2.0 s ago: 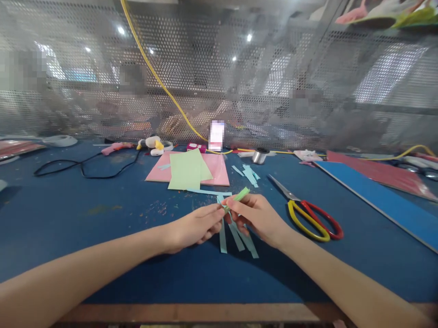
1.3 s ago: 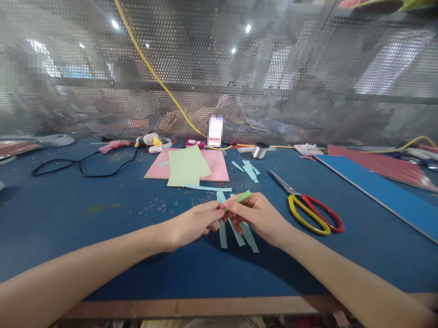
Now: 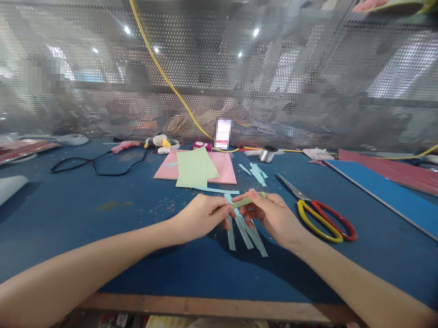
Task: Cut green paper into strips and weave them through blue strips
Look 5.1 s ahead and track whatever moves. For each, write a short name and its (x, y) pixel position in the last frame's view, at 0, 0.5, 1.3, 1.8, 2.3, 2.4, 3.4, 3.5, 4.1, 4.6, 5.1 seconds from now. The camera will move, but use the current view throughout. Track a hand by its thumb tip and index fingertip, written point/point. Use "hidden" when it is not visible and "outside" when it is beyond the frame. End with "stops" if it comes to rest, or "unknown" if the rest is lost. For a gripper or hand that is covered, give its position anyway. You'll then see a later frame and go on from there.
green paper strip: (246, 200) (246, 194) (257, 187) (253, 183) (257, 201) (252, 210) (221, 195) (222, 195) (227, 204) (233, 202) (230, 192)
left hand: (231, 208)/(233, 221) (227, 204)/(228, 213) (236, 207)/(234, 225) (236, 204)/(238, 214) (248, 220)/(246, 227) (250, 223)/(248, 227) (225, 191)/(224, 188) (225, 191)/(224, 188) (230, 197)/(230, 190) (240, 208)/(231, 206) (237, 207)/(233, 212)
right hand: (248, 190)/(234, 202) (255, 183)/(242, 193) (242, 199)/(246, 215) (284, 170)/(272, 172) (265, 182)/(262, 193) (259, 187)/(259, 202) (244, 207)/(240, 208) (243, 207)/(240, 209) (237, 208)/(238, 223) (241, 214)/(242, 220) (242, 209)/(241, 219)

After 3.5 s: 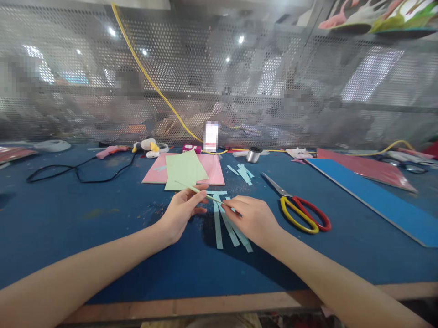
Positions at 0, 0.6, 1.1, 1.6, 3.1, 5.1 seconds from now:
green paper strip: (205, 195) (209, 204) (213, 201) (211, 192) (175, 175) (183, 177)
scissors with red and yellow handles: (292, 200) (292, 200) (292, 200) (292, 200) (316, 180) hidden
left hand: (208, 191)/(208, 188) (211, 196)/(213, 190) (219, 206)/(213, 205) (217, 205)/(214, 211) (186, 182)/(183, 184) (194, 182)/(189, 186)
right hand: (225, 205)/(223, 207) (217, 206)/(220, 220) (220, 212)/(223, 217) (221, 207)/(222, 216) (296, 201)/(296, 189) unknown

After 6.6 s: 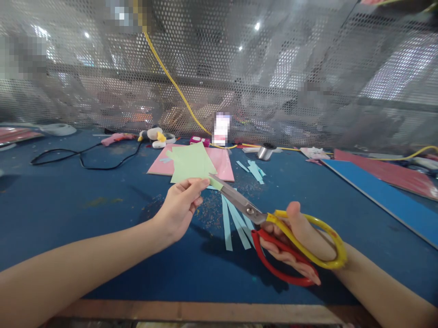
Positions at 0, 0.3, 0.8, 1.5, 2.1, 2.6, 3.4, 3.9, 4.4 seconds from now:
green paper strip: (195, 171) (196, 168) (197, 169) (198, 170) (202, 174) (206, 179) (207, 181) (208, 182) (210, 187)
scissors with red and yellow handles: (268, 222) (270, 223) (271, 225) (273, 226) (273, 226) (271, 227) (272, 228) (275, 228) (281, 230)
left hand: (211, 180)/(204, 189) (210, 177)/(200, 178) (206, 173)/(204, 180) (205, 174)/(203, 184) (209, 176)/(208, 187) (214, 181)/(210, 192) (215, 184)/(211, 196) (216, 186)/(211, 198) (220, 194)/(219, 204)
right hand: (293, 200)/(275, 252) (299, 205)/(275, 252) (306, 205)/(277, 260) (308, 205)/(279, 254) (311, 205)/(279, 257) (308, 206)/(277, 264) (311, 211)/(278, 261) (316, 211)/(282, 261) (317, 210)/(292, 270)

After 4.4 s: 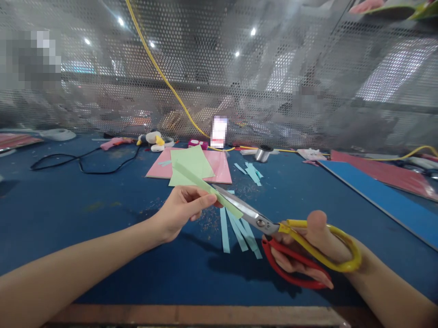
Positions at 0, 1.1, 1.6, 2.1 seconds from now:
green paper strip: (207, 190) (216, 191) (217, 193) (220, 198)
left hand: (218, 195)/(216, 206) (206, 181)/(210, 185) (207, 181)/(211, 186) (209, 186)/(206, 205)
right hand: (313, 210)/(291, 272) (316, 213)/(287, 267) (324, 217)/(287, 259) (312, 213)/(286, 262)

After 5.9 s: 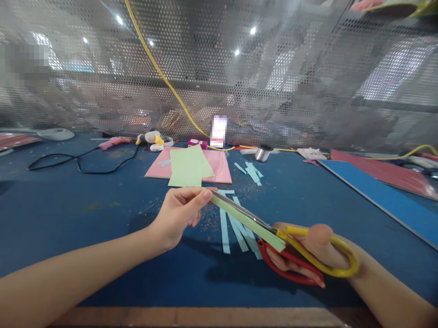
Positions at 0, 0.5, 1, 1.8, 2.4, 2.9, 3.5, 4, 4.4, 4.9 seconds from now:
green paper strip: (236, 214) (240, 216) (240, 218) (223, 202) (215, 198) (233, 186) (258, 179) (249, 179) (247, 194) (251, 187)
scissors with red and yellow handles: (276, 234) (276, 234) (273, 232) (295, 207) (304, 196) stops
left hand: (214, 191)/(216, 195) (215, 193)/(218, 200) (215, 194)/(218, 204) (204, 180)/(204, 186) (201, 181)/(199, 186) (211, 182)/(212, 183) (198, 175)/(197, 165) (263, 197)/(267, 191) (253, 193)/(253, 199) (244, 182)/(244, 188)
right hand: (315, 226)/(281, 261) (316, 224)/(283, 262) (305, 225)/(279, 256) (345, 192)/(297, 242) (304, 187)/(310, 195) (245, 201)/(249, 203) (262, 190)/(278, 198) (267, 192)/(270, 208) (248, 205)/(257, 219) (252, 199)/(254, 213)

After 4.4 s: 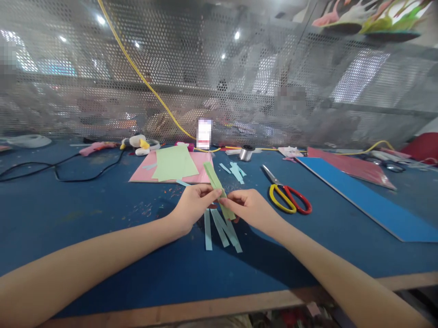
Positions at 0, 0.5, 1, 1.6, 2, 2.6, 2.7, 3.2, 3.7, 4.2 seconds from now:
green paper strip: (220, 191) (223, 185) (222, 184) (240, 191) (242, 194) (240, 194) (240, 193) (236, 194) stops
green paper strip: (215, 187) (212, 186) (152, 170) stops
light blue paper strip: (185, 184) (185, 184) (185, 184) (201, 193) (199, 190) (193, 185) (189, 182) (183, 206) (173, 218) (176, 219)
left hand: (223, 190)/(225, 196) (216, 181)/(216, 186) (155, 161)/(152, 159) (191, 190)/(189, 188) (192, 190)/(189, 190) (183, 193)/(178, 197) (183, 195)/(176, 197) (186, 216)/(177, 223) (174, 236)/(185, 198) (182, 245)/(189, 199)
right hand: (219, 201)/(228, 213) (222, 196)/(226, 208) (224, 195)/(227, 205) (248, 196)/(251, 207) (241, 193)/(253, 204) (239, 188)/(248, 199) (237, 188)/(248, 199) (218, 202)/(222, 209) (208, 239)/(199, 215) (206, 242)/(194, 218)

